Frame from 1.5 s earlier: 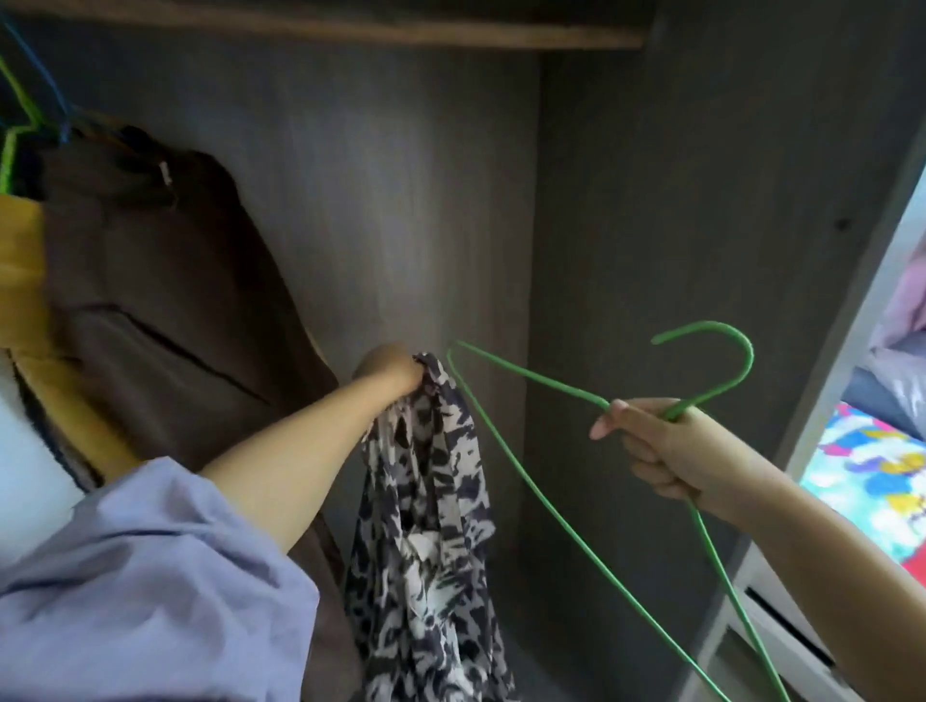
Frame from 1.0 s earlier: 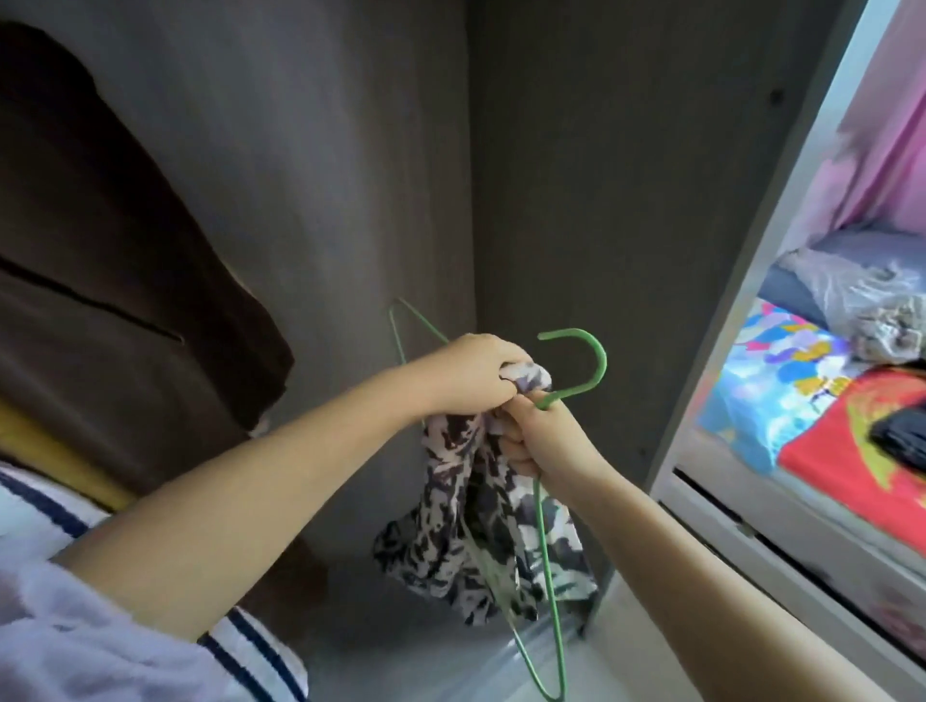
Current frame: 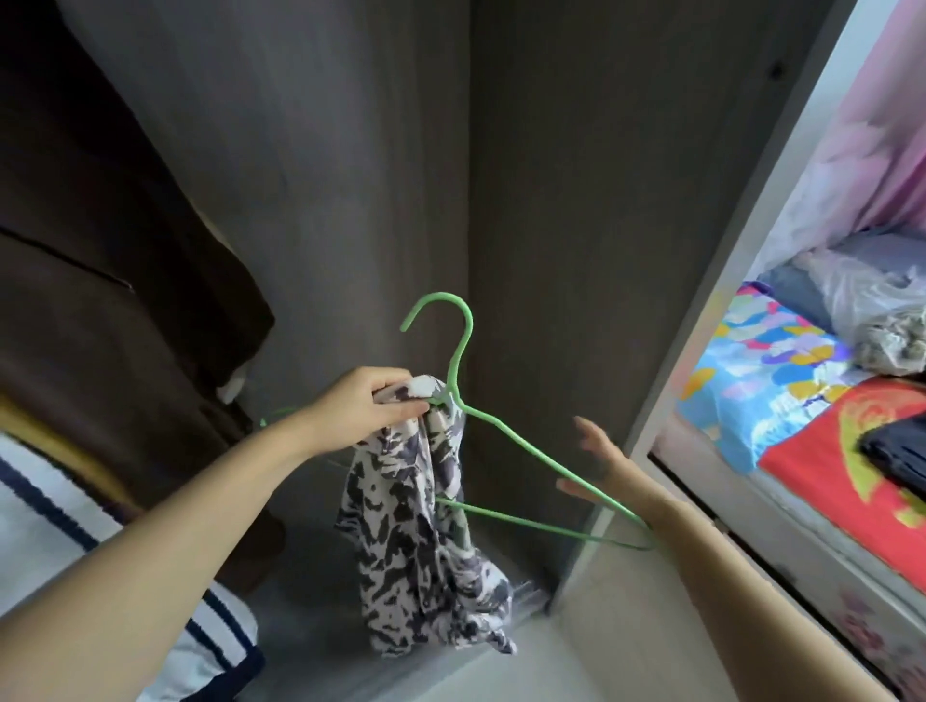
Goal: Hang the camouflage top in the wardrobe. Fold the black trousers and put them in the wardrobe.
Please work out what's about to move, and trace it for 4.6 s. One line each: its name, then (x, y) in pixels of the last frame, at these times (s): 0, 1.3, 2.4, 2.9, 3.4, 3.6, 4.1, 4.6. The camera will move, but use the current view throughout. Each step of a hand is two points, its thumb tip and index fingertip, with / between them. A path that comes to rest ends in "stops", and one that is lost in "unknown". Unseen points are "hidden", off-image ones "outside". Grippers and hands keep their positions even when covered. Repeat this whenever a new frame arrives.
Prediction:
green clothes hanger: (451, 434) (405, 442) (367, 179) outside outside outside outside hidden
camouflage top: (417, 536) (445, 530) (448, 358) (57, 67) (42, 220) (73, 256) (73, 256) hidden
left hand: (438, 404)/(400, 414) (367, 424)/(371, 419) (282, 219)/(266, 162) outside (55, 280)/outside outside (423, 327)/(440, 266) (866, 646)/(922, 592)
right hand: (556, 484)/(574, 426) (578, 499)/(576, 504) (467, 162)/(434, 161) outside outside outside (495, 320)/(499, 270) outside

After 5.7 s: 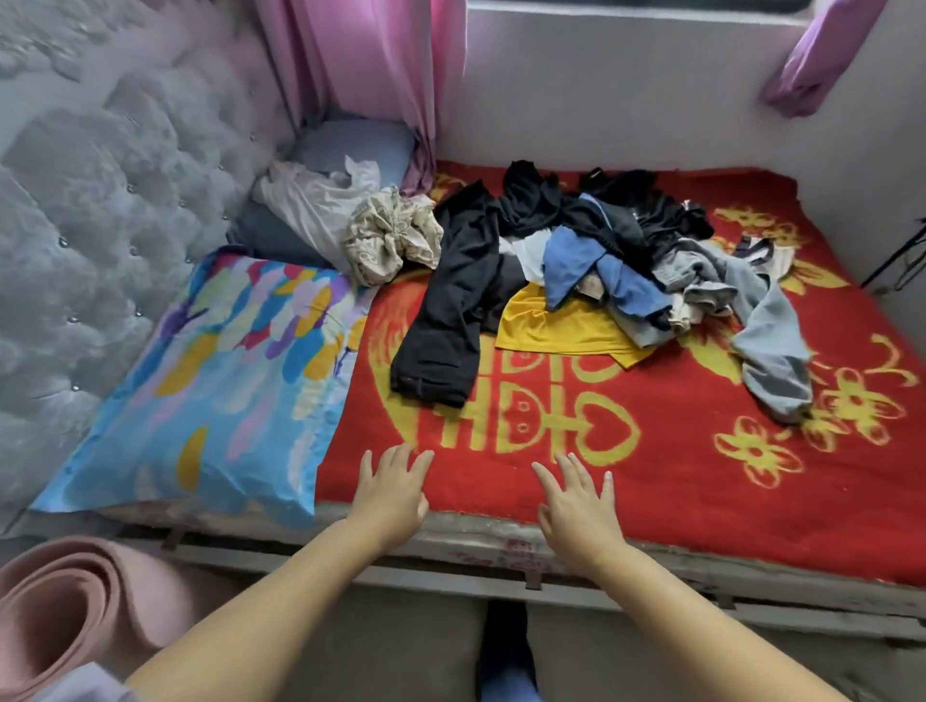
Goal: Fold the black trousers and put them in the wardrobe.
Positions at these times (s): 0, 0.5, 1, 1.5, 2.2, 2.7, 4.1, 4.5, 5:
black trousers: (453, 297) (453, 297) (452, 314) (469, 333) (608, 353) (457, 346) (572, 422) (617, 436) (604, 412)
left hand: (420, 486)/(429, 440) (422, 409)/(428, 380) (426, 391)/(434, 374) (497, 397)/(476, 398) (672, 206)/(681, 217) (374, 206)/(375, 208) (712, 474)/(684, 468) (801, 456)/(793, 462) (480, 433)/(488, 436)
right hand: (539, 497)/(536, 454) (475, 411)/(466, 394) (456, 385)/(450, 379) (520, 391)/(510, 390) (721, 282)/(718, 294) (514, 317)/(496, 316) (677, 414)/(683, 416) (775, 423)/(786, 423) (561, 437)/(550, 412)

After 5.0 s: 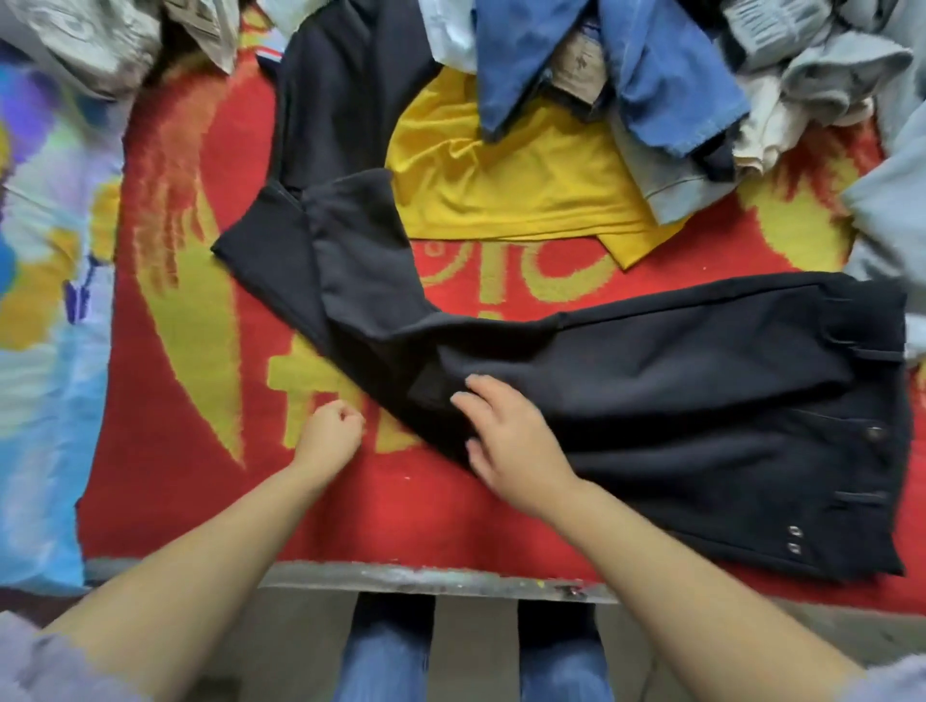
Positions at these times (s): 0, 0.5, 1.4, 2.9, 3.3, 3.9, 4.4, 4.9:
black trousers: (564, 398) (512, 395) (485, 429) (498, 461) (505, 466) (626, 454) (577, 470) (629, 479)
left hand: (349, 420)/(364, 425) (264, 277)/(269, 271) (322, 363)/(336, 348) (163, 494)/(190, 476) (478, 434)/(484, 426) (621, 410)/(625, 398) (614, 551)/(603, 550) (600, 526)/(582, 540)
right hand: (478, 449)/(463, 399) (446, 440)/(434, 399) (415, 370)/(419, 353) (428, 522)/(419, 501) (687, 355)/(652, 331) (851, 313)/(854, 288) (895, 503)/(895, 483) (925, 466)/(913, 469)

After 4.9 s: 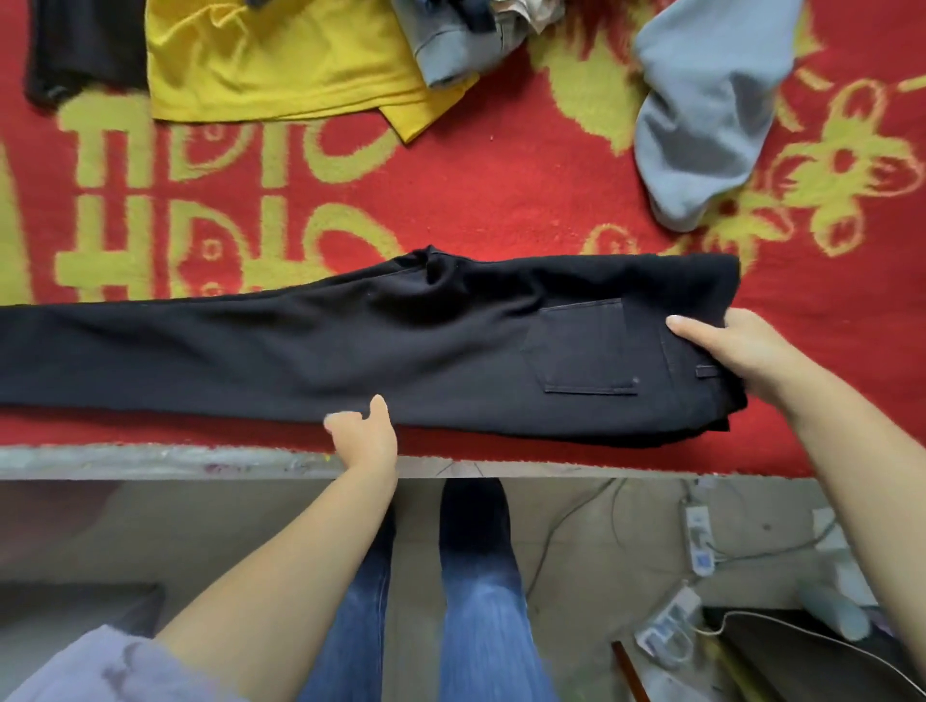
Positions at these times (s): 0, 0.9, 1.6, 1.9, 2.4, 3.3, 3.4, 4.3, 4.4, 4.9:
black trousers: (391, 350) (450, 345) (346, 340) (315, 348) (283, 355) (188, 352) (191, 351) outside outside outside
left hand: (375, 400)/(361, 414) (468, 289)/(458, 257) (398, 259)/(448, 281) (362, 339)/(360, 324) (381, 356)/(357, 308) (135, 349)/(129, 347) (144, 352)/(113, 336) outside outside (44, 369)/(15, 368)
right hand: (666, 320)/(666, 326) (685, 292)/(751, 269) (397, 326)/(418, 248) (446, 345)/(454, 301) (481, 336)/(518, 304) (229, 352)/(230, 304) (243, 358)/(245, 308) outside outside (58, 338)/(30, 333)

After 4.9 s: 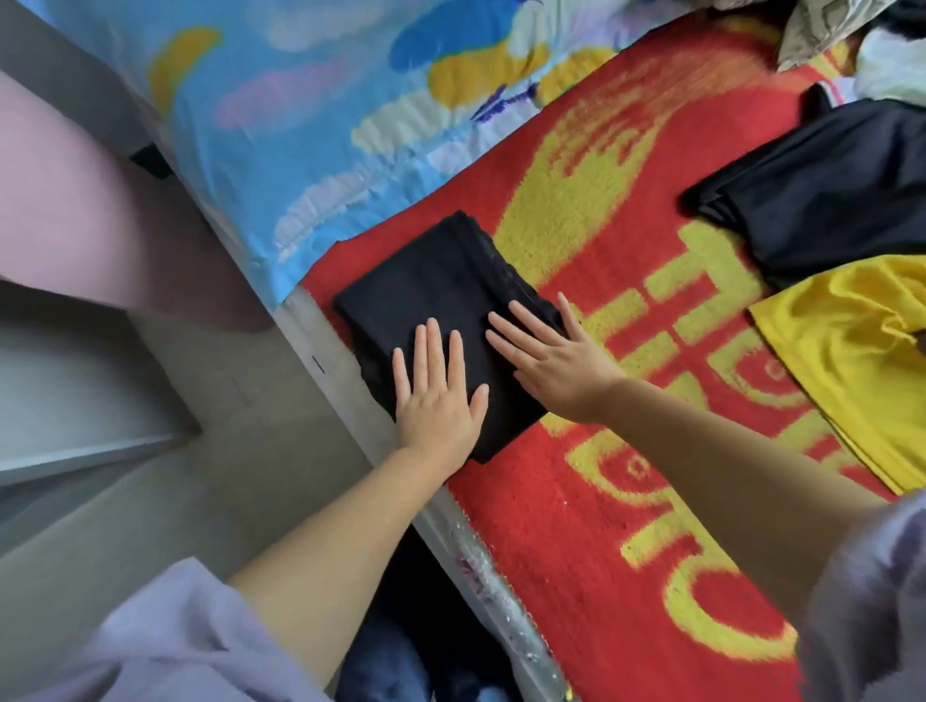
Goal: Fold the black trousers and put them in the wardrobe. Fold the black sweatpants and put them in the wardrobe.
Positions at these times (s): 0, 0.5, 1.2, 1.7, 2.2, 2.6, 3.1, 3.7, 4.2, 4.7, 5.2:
black trousers: (449, 326) (449, 326) (205, 311) outside outside outside outside outside stops
left hand: (482, 385)/(448, 338) (496, 422)/(469, 359) (179, 422)/(123, 283) outside outside outside outside (49, 396)/(28, 361) outside outside unknown
right hand: (514, 373)/(492, 333) (550, 385)/(486, 350) (269, 339)/(97, 270) outside outside outside outside (72, 380)/(31, 359) outside outside unknown

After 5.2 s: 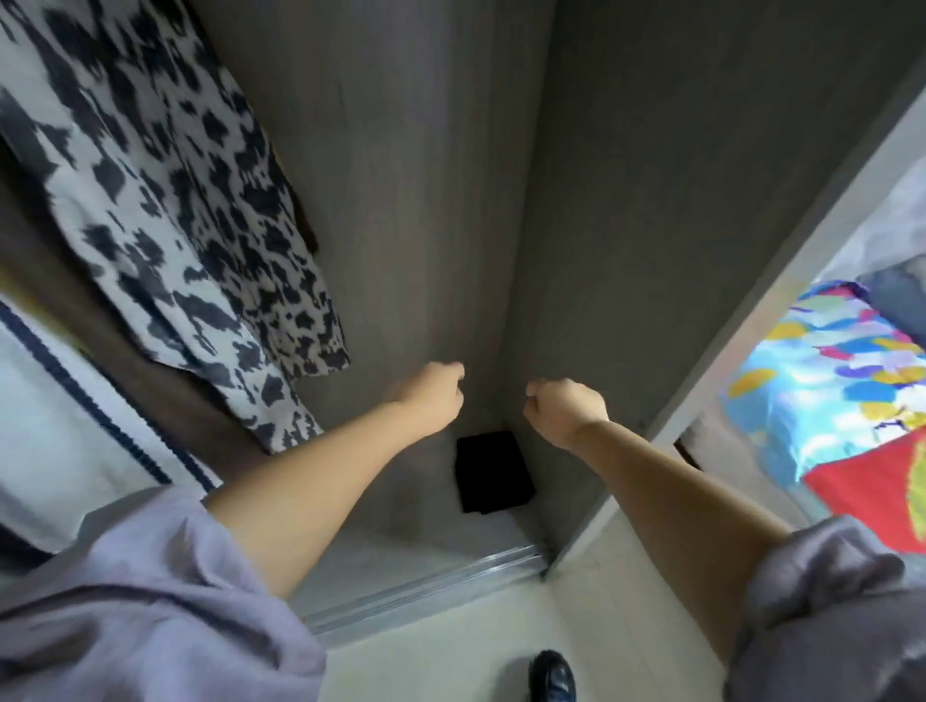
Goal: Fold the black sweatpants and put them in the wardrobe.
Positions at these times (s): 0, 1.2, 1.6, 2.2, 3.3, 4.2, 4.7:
left hand: (452, 384)/(460, 378) outside outside outside outside outside outside
right hand: (532, 398)/(531, 395) outside outside outside outside outside outside

